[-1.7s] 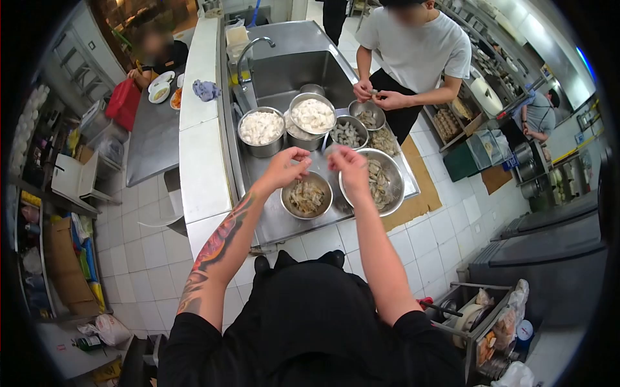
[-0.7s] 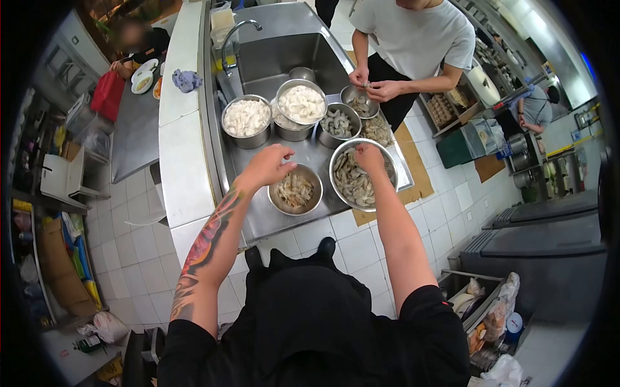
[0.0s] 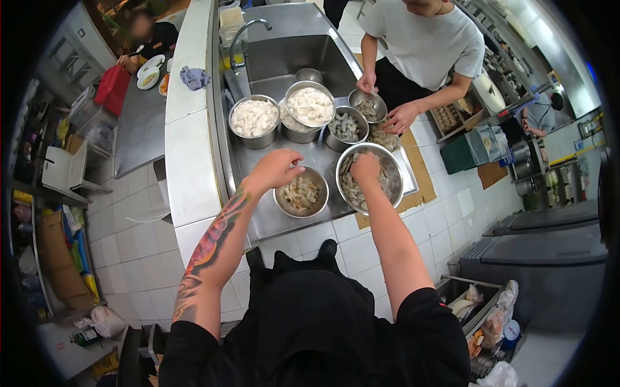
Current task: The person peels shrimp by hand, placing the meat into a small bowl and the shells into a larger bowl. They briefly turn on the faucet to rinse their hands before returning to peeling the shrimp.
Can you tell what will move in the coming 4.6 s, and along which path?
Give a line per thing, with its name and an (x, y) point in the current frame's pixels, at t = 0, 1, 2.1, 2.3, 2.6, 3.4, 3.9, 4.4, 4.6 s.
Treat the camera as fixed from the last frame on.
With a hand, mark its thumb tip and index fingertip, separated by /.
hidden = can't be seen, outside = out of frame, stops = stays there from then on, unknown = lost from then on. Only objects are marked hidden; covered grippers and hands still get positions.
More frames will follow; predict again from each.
raw grey shrimp: (356, 158) (315, 173) (307, 169) (308, 167) (310, 164) (311, 166) (316, 163) (304, 168) (306, 170)
left hand: (302, 168)/(301, 157) (312, 171)/(317, 164) (306, 165)/(300, 160) (307, 164)/(304, 160) (307, 161)/(306, 157) (309, 164)/(309, 159) (311, 163)/(310, 155) (296, 158)/(296, 150) (296, 160)/(297, 154)
right hand: (355, 160)/(359, 159) (315, 172)/(312, 174) (306, 170)/(306, 161) (310, 167)/(307, 161) (314, 163)/(313, 157) (312, 170)/(312, 157) (323, 161)/(320, 158) (321, 172)/(319, 170) (319, 168)/(313, 166)

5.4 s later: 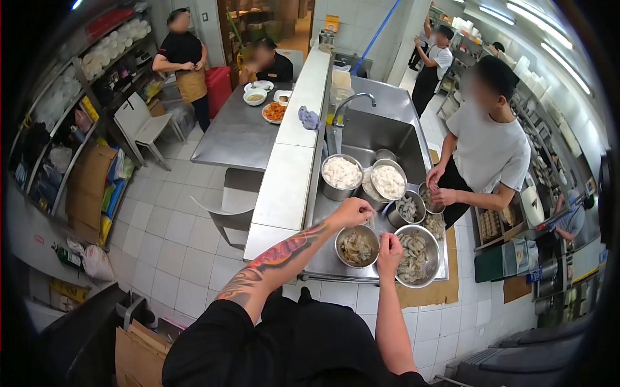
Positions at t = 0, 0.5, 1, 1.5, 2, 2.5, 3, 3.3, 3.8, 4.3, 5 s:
raw grey shrimp: (373, 221) (372, 229) (374, 234) (373, 231) (373, 229) (377, 229) (375, 226) (374, 221) (372, 227) (373, 211) (377, 234)
left hand: (370, 214)/(372, 210) (371, 224)/(368, 219) (375, 230)/(373, 224) (373, 224)/(371, 220) (375, 225)/(373, 221) (375, 224)/(379, 219) (378, 217)/(378, 213) (378, 220)/(378, 216) (377, 216)/(375, 217) (373, 203)/(373, 202) (375, 234)/(379, 226)
right hand: (386, 232)/(381, 235) (372, 228)/(373, 224) (379, 230)/(375, 230) (373, 229)/(372, 225) (376, 228)/(373, 225) (382, 228)/(378, 226) (378, 233)/(375, 230) (379, 220)/(381, 212) (381, 218)/(378, 218) (407, 221)/(404, 220) (379, 236)/(375, 237)

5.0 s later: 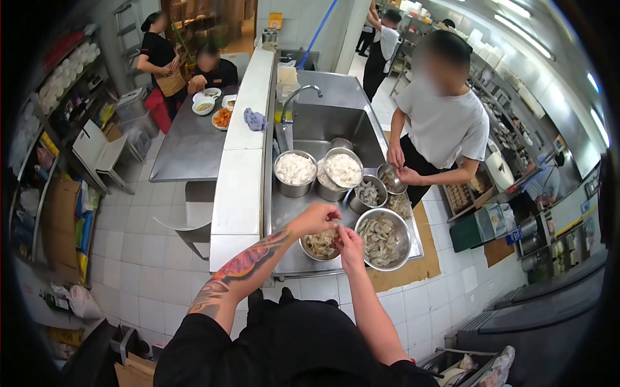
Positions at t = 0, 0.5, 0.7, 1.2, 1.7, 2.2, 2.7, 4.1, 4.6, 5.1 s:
raw grey shrimp: (338, 224) (390, 236) (449, 265) (522, 253) (322, 229) hidden hidden hidden hidden hidden
left hand: (336, 224)/(338, 216) (332, 224)/(336, 222) (333, 226)/(336, 222) (329, 238)/(329, 234) (319, 231)/(318, 226) (321, 240)/(320, 232) (319, 235)/(316, 231) (332, 228)/(327, 223) (334, 221)/(328, 216) (334, 223)/(328, 220)
right hand: (341, 226)/(337, 227) (396, 238)/(391, 239) (454, 268)/(449, 266) (518, 257)/(518, 253) (325, 226)/(325, 226) (374, 229)/(373, 224) (377, 228)/(379, 229) (342, 220)/(340, 220) (341, 220)/(338, 220) (339, 224)/(334, 224)

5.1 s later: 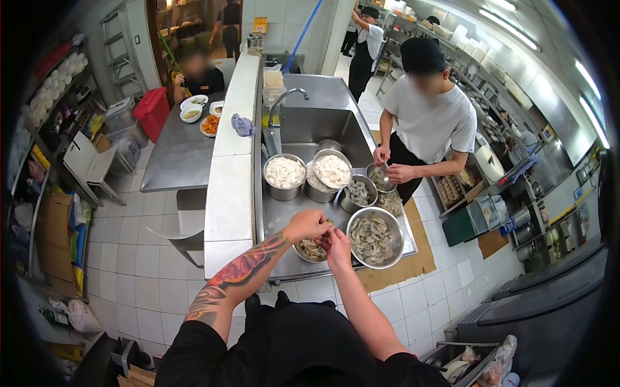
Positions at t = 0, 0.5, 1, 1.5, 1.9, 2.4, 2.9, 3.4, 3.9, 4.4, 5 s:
raw grey shrimp: (329, 225) (329, 222) (326, 226) (325, 225) (327, 227) (319, 219) (324, 224) (325, 224) (329, 226) (325, 224) (330, 222)
left hand: (326, 224)/(320, 221) (324, 224)/(325, 218) (323, 224)/(328, 218) (324, 225)/(330, 220) (325, 224)/(328, 220) (315, 215)/(318, 210) (324, 224)/(324, 220) (324, 225)/(324, 219) (329, 223)/(331, 216) (323, 222)/(324, 217) (329, 219)/(330, 215)
right hand: (331, 225)/(326, 225) (338, 222)/(339, 216) (329, 226)/(326, 224) (328, 225)/(325, 229) (327, 226)/(324, 227) (324, 234)/(328, 229) (324, 227)/(324, 221) (326, 227)/(323, 223) (333, 224)/(329, 221) (326, 225)/(326, 220) (335, 221)/(331, 217)

